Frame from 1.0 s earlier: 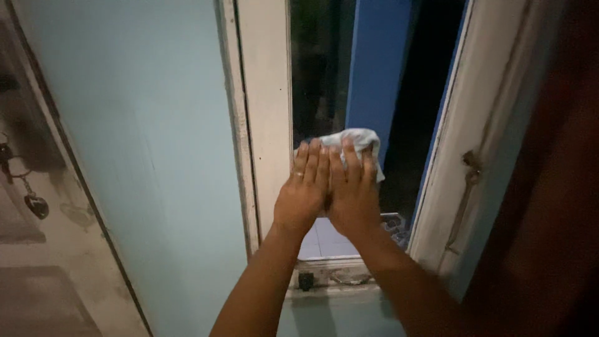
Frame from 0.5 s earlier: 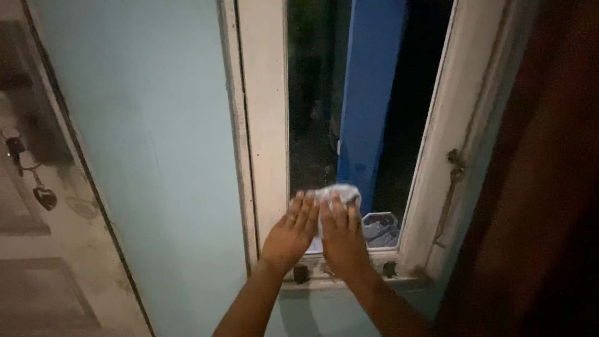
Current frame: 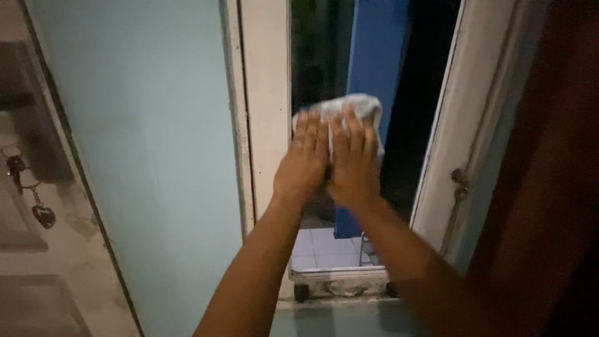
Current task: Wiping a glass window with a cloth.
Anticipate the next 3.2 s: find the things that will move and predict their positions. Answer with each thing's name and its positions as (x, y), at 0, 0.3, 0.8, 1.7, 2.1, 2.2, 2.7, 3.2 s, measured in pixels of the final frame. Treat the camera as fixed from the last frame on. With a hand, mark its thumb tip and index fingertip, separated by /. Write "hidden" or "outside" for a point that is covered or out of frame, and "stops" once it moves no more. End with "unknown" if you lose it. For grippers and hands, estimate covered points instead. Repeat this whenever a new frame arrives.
white cleaning cloth: (339, 124) (332, 179) (326, 256) (372, 168) (369, 232) (370, 248) (406, 130) (388, 229)
left hand: (320, 155)/(319, 119) (311, 208)/(314, 176) (312, 288)/(312, 253) (353, 196)/(361, 163) (357, 261)/(360, 234) (362, 270)/(362, 246) (386, 161)/(394, 128) (365, 256)/(379, 228)
right hand: (326, 163)/(333, 118) (321, 210)/(328, 177) (319, 290)/(322, 252) (360, 196)/(374, 163) (361, 265)/(367, 234) (358, 276)/(367, 244) (396, 170)/(409, 124) (378, 256)/(391, 224)

